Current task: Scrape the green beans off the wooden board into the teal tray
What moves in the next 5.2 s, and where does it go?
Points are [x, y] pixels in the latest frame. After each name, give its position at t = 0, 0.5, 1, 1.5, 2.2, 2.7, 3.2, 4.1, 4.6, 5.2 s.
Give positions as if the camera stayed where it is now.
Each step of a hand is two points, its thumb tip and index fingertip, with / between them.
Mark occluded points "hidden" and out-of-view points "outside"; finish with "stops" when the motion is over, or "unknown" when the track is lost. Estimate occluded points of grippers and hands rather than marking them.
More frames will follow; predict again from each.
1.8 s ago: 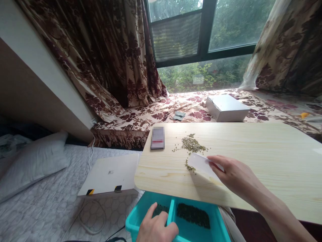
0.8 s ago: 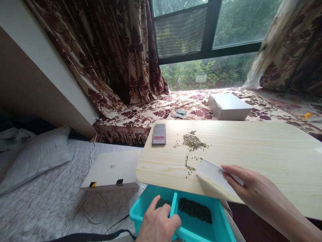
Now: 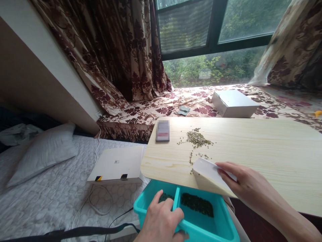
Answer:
white plastic scraper: [210, 173] [203, 175] [212, 164] [211, 167] [216, 172] [213, 173] [216, 175] [213, 177] [205, 175] [212, 167]
left hand: [185, 238]/[177, 221] [181, 234]/[174, 220] [184, 234]/[176, 221] [184, 236]/[176, 222] [185, 236]/[177, 221] [186, 238]/[178, 222] [184, 238]/[177, 222] [182, 227]/[175, 218] [180, 231]/[174, 219] [182, 232]/[175, 219]
right hand: [220, 167]/[212, 167] [213, 171]/[204, 172] [224, 161]/[217, 159] [222, 163]/[214, 161] [227, 167]/[219, 166] [224, 168]/[216, 167] [227, 171]/[219, 170] [222, 172]/[214, 172] [215, 170]/[207, 171] [222, 161]/[215, 162]

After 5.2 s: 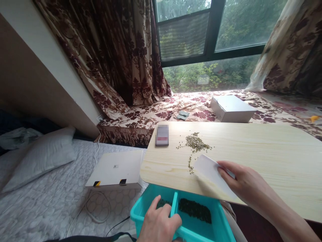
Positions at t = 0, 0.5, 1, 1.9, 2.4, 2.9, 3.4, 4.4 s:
white plastic scraper: [211, 171] [208, 170] [210, 176] [206, 176] [205, 172] [202, 173] [200, 170] [204, 175]
right hand: [219, 166]/[213, 167] [216, 166]/[209, 165] [219, 170]/[212, 171] [215, 169]/[208, 169] [214, 167]/[208, 167] [211, 167]/[205, 167] [208, 166]/[202, 167] [213, 170]/[205, 170]

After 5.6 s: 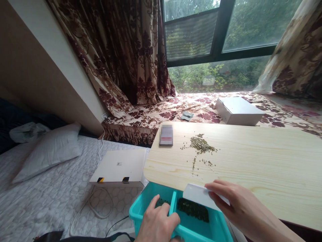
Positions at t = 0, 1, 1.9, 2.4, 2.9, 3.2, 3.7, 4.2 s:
white plastic scraper: [200, 196] [213, 176] [211, 177] [212, 180] [210, 178] [209, 179] [206, 180] [203, 176]
left hand: [178, 239]/[173, 225] outside/[175, 227] [182, 241]/[174, 229] [182, 241]/[175, 226] [182, 238]/[175, 224] [169, 219]/[171, 221] [173, 226]/[171, 222] [169, 221]/[169, 221]
right hand: [211, 185]/[204, 189] [221, 168]/[215, 168] [219, 171]/[213, 173] [220, 173]/[214, 176] [217, 170]/[213, 175] [216, 172]/[210, 172] [214, 172]/[208, 172] [209, 168]/[204, 172]

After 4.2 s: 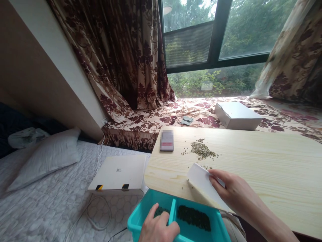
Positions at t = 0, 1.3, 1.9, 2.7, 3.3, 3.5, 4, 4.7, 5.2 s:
white plastic scraper: [205, 183] [212, 173] [214, 186] [209, 182] [210, 183] [209, 184] [206, 182] [206, 187] [206, 185]
teal two-compartment tray: [179, 219] [182, 227] [183, 225] [183, 226] [182, 228] [182, 228] [181, 229] [178, 230] [177, 230]
left hand: [171, 232]/[171, 232] outside/[175, 239] outside/[175, 235] outside/[175, 237] outside/[175, 238] outside/[175, 238] outside/[174, 237] outside/[172, 236] outside/[172, 236]
right hand: [211, 175]/[206, 179] [218, 166]/[214, 171] [221, 177]/[216, 180] [215, 173]/[209, 174] [216, 174]/[210, 175] [216, 175]/[210, 175] [213, 173]/[207, 173] [211, 175]/[206, 177] [213, 176]/[207, 176]

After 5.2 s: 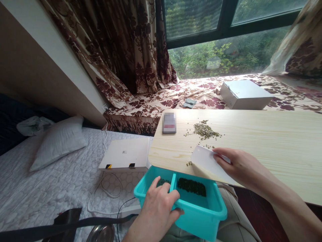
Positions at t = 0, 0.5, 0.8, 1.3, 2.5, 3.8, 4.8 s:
white plastic scraper: [208, 163] [207, 164] [206, 163] [206, 166] [208, 165] [201, 167] [235, 161]
teal two-compartment tray: [180, 198] [180, 199] [179, 198] [179, 198] [178, 198] [175, 197] [189, 201]
left hand: [178, 212]/[175, 202] [178, 211]/[175, 202] [177, 211]/[175, 202] [177, 211]/[175, 201] [175, 210]/[174, 202] [172, 208]/[171, 203] [188, 218]/[183, 209]
right hand: [216, 154]/[209, 155] [215, 155]/[208, 156] [214, 155]/[207, 156] [215, 157]/[208, 158] [216, 157]/[210, 157] [209, 160]/[203, 162] [244, 153]/[237, 154]

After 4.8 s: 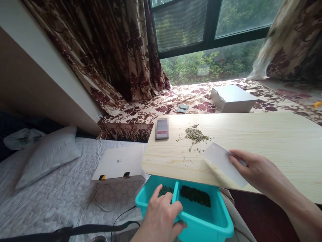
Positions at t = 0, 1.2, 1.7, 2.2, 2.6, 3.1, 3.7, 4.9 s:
white plastic scraper: [223, 162] [198, 157] [196, 155] [196, 159] [197, 171] [219, 151] [208, 156] [217, 167]
teal two-compartment tray: [183, 206] [206, 212] [206, 212] [205, 213] [205, 213] [181, 208] [183, 208] [188, 210]
left hand: [183, 225]/[177, 215] outside/[196, 227] outside/[195, 226] outside/[196, 226] outside/[195, 226] [178, 225]/[175, 220] [180, 224]/[177, 218] [186, 227]/[182, 218]
right hand: [230, 154]/[224, 155] [203, 151]/[201, 155] [202, 148]/[197, 151] [202, 153]/[199, 155] [207, 164]/[202, 167] [226, 145]/[222, 146] [214, 149]/[210, 150] [227, 160]/[221, 160]

